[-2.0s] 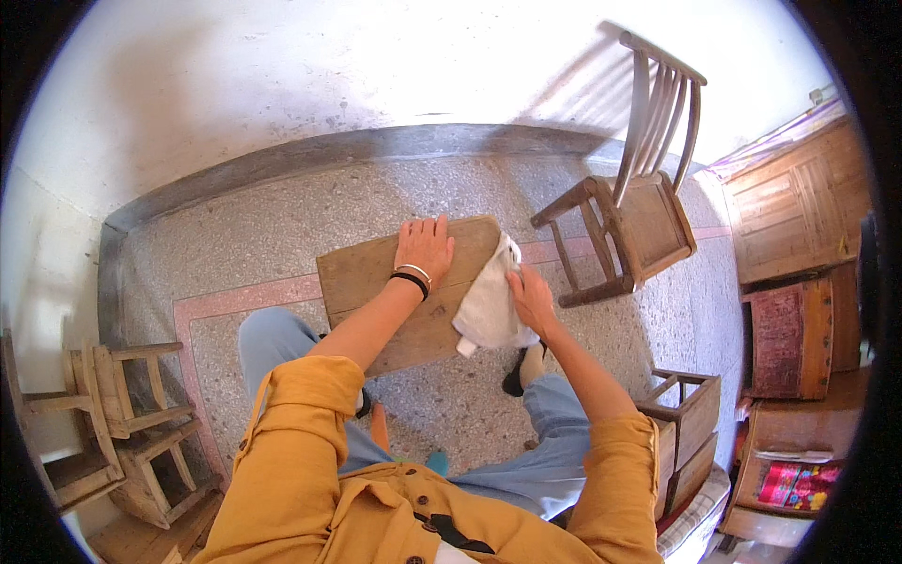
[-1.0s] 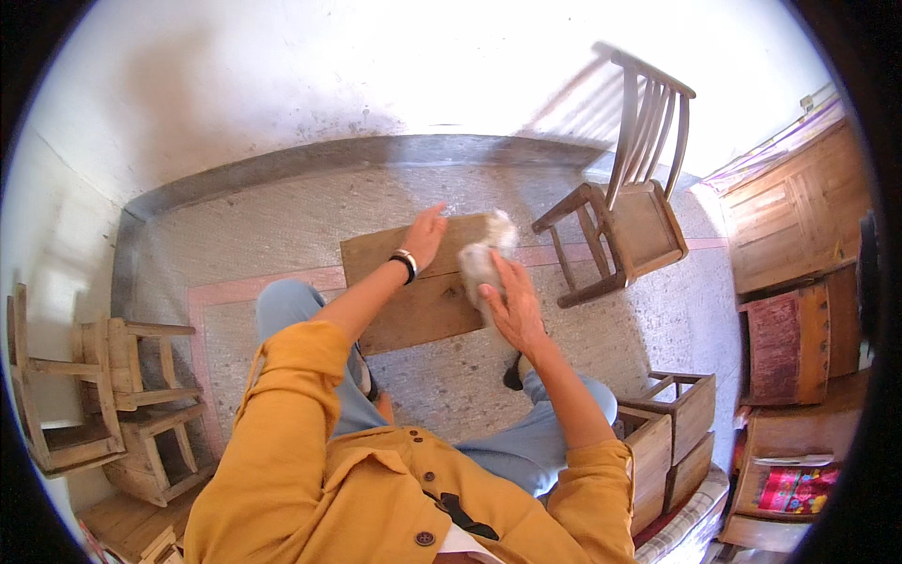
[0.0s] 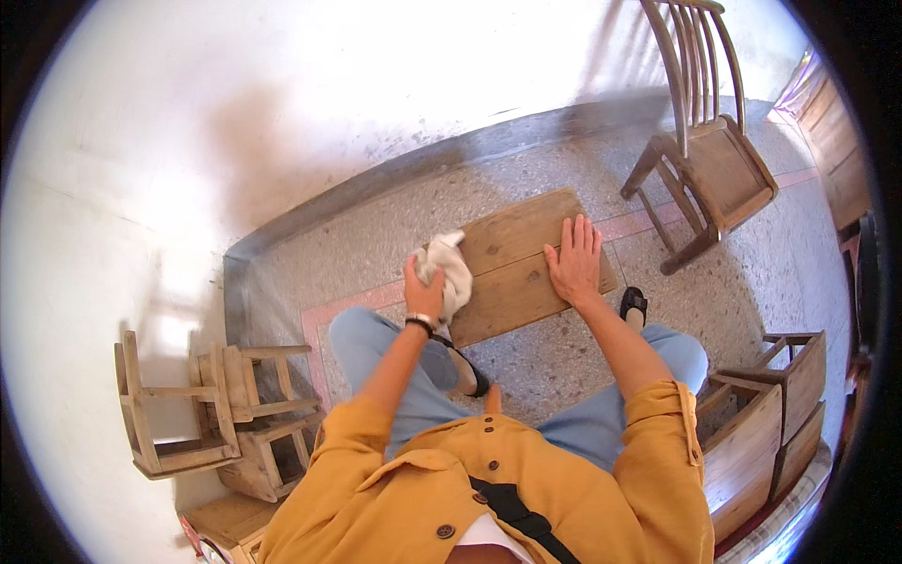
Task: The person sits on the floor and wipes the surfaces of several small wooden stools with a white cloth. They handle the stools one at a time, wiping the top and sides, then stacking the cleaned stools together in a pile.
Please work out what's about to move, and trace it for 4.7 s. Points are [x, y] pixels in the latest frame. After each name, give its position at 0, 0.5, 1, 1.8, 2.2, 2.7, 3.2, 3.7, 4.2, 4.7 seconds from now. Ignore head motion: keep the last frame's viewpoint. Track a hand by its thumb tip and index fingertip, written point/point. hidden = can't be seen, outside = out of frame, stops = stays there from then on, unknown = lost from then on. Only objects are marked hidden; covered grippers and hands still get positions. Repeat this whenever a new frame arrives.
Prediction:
white cloth: [447, 271] [461, 331] [438, 259] [452, 297] [439, 278] [449, 316] [434, 244] [430, 260] [457, 250] [521, 242]
left hand: [437, 267]/[415, 255] [456, 332]/[431, 311] [432, 262]/[410, 249] [443, 293]/[420, 274] [432, 266]/[418, 256] [439, 305]/[424, 292] [429, 236]/[411, 228] [443, 284]/[424, 251] [457, 270]/[450, 235] [532, 261]/[527, 224]
right hand: [549, 246]/[570, 221] [548, 248]/[571, 221] [547, 247]/[570, 219] [545, 242]/[570, 217] [543, 242]/[567, 217] [545, 242]/[570, 217] [544, 242]/[569, 216] [546, 243]/[571, 218] [545, 242]/[569, 216] [563, 233]/[568, 216]

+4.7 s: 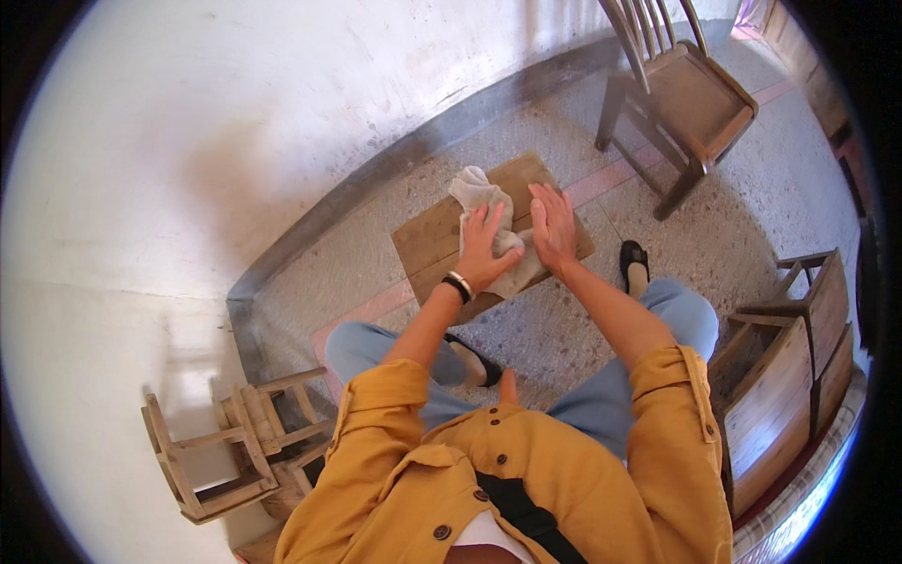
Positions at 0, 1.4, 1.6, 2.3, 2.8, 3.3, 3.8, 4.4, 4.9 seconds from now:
white cloth: [490, 226] [489, 222] [482, 179] [474, 255] [480, 260] [528, 193] [513, 196] [518, 192] [510, 230]
right hand: [532, 207]/[535, 186] [488, 222]/[499, 207] [491, 195]/[508, 163] [488, 287]/[476, 250] [500, 274]/[484, 243] [534, 204]/[533, 177] [520, 207]/[513, 180] [525, 200]/[522, 174] [519, 248]/[514, 221]

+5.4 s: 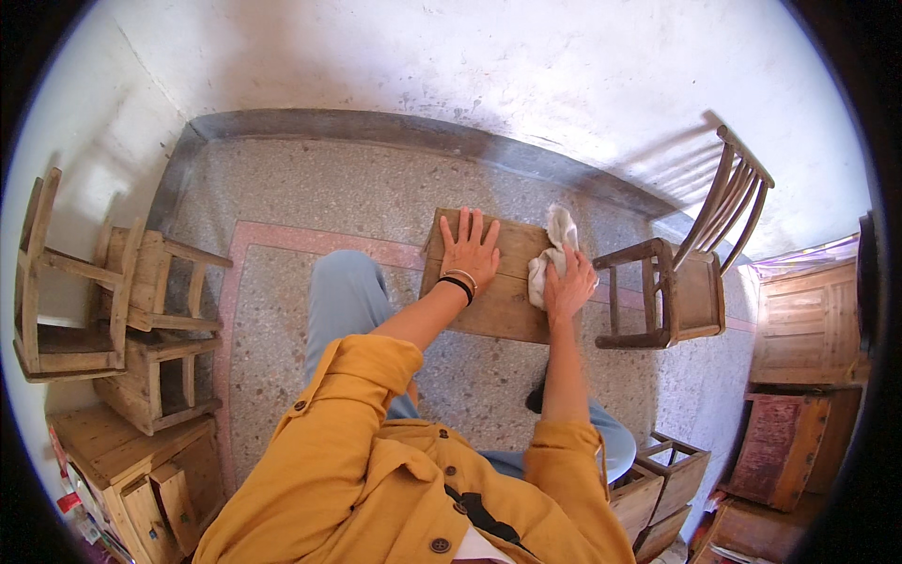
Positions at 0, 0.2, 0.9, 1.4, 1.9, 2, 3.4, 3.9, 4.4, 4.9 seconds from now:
white cloth: [554, 257] [533, 283] [521, 279] [540, 248] [513, 262] [519, 253] [514, 254] [503, 273] [510, 263] [510, 262]
left hand: [495, 249]/[493, 220] [493, 250]/[492, 220] [493, 250]/[492, 221] [495, 249]/[494, 220] [493, 251]/[492, 222] [493, 250]/[492, 221] [493, 251]/[491, 223] [489, 248]/[485, 226] [495, 248]/[488, 220] [505, 300]/[520, 258]
right hand: [552, 265]/[567, 248] [529, 295]/[547, 275] [518, 292]/[534, 271] [540, 253]/[556, 234] [511, 275]/[527, 253] [517, 261]/[533, 240] [516, 264]/[529, 242] [496, 295]/[510, 267] [498, 283]/[522, 255] [558, 275]/[577, 263]

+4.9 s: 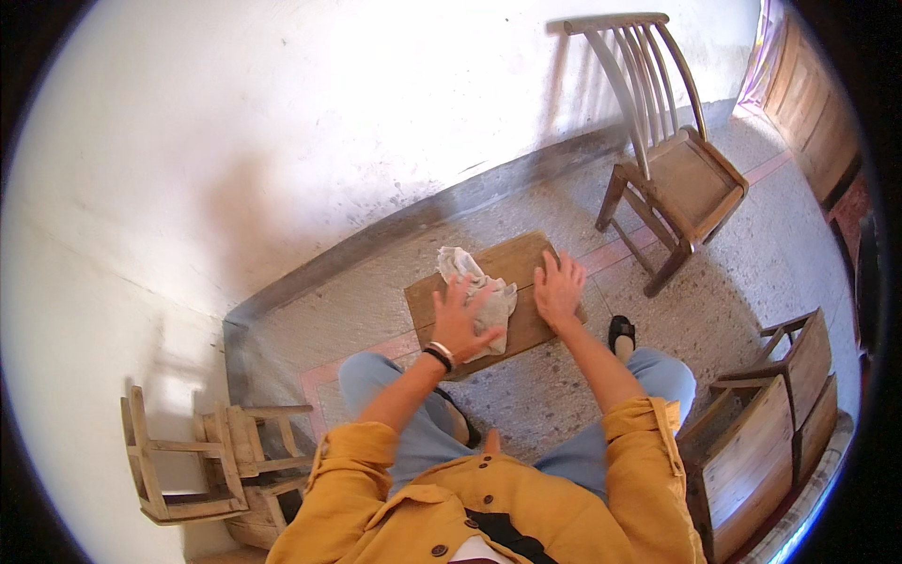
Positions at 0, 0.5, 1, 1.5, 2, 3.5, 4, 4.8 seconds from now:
white cloth: [478, 293] [462, 283] [434, 302] [434, 326] [429, 299] [417, 319] [442, 370] [438, 368]
left hand: [495, 325]/[484, 285] [495, 298]/[490, 275] [462, 320]/[461, 298] [463, 340]/[457, 314] [447, 296]/[430, 277] [423, 296]/[397, 284] [447, 360]/[419, 339] [445, 357]/[420, 334]

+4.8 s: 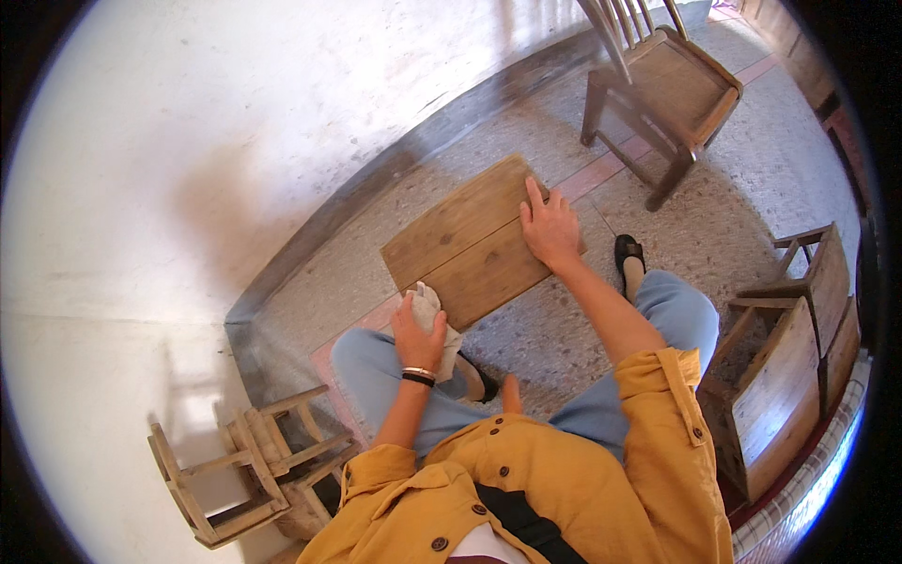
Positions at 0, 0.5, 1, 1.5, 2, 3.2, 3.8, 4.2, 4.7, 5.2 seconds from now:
white cloth: [434, 327] [421, 244] [436, 300] [478, 230] [448, 307] [497, 322] [553, 276] [523, 278] [534, 301] [553, 298]
small wooden stool: [478, 244] [478, 244] [498, 290] [502, 297] [504, 298] [513, 296] [481, 293] [304, 286] [238, 355] [214, 362]
left hand: [440, 314]/[408, 294] [436, 229]/[418, 207] [444, 276]/[420, 270] [487, 201]/[463, 189] [457, 294]/[432, 269] [471, 280]/[452, 251] [456, 283]/[464, 280] [305, 291]/[319, 295] [290, 337]/[264, 324] [270, 345]/[254, 332]
right hand: [525, 206]/[532, 179] [525, 207]/[533, 180] [522, 212]/[522, 192] [519, 211]/[528, 209] [520, 212]/[531, 218] [488, 288]/[494, 255] [565, 266]/[576, 250] [530, 264]/[539, 250] [534, 287]/[544, 276] [557, 283]/[566, 276]

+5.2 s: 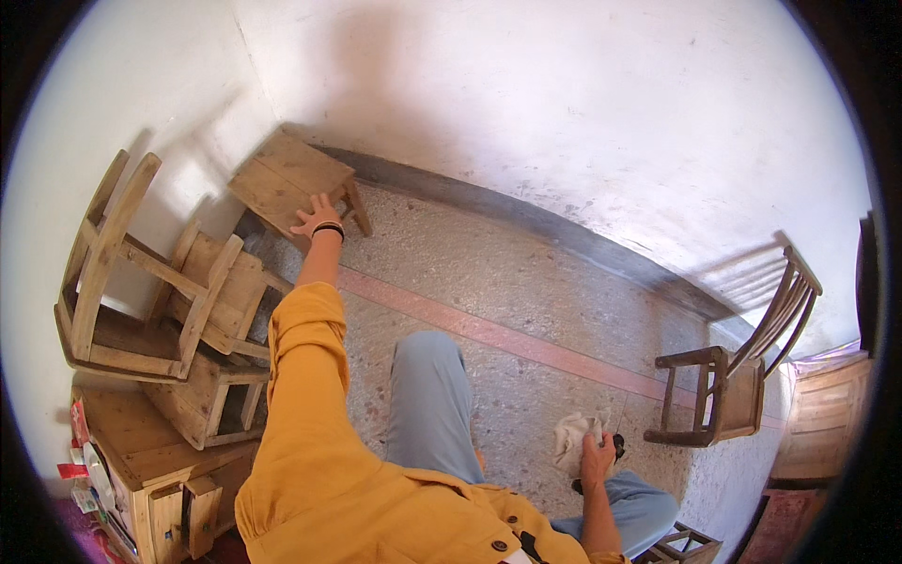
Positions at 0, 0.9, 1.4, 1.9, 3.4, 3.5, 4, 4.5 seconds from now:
white cloth: [575, 440] [604, 441] [543, 474] [555, 494] [623, 466] [625, 458] [643, 378] [638, 400]
small wooden stool: outside outside outside outside [657, 443] [653, 422] [670, 397] [639, 367]
left hand: [337, 224]/[334, 195] [588, 467]/[612, 441] [545, 473]/[557, 463] [559, 495]/[567, 488] [657, 434]/[656, 448] [655, 424]/[656, 437] [647, 337]/[661, 346] [603, 324]/[596, 308]
right hand: [590, 436]/[595, 436] [609, 463]/[603, 438] outside outside [640, 498]/[638, 484] [642, 478]/[638, 462] [662, 411]/[671, 396] [660, 398]/[673, 388]

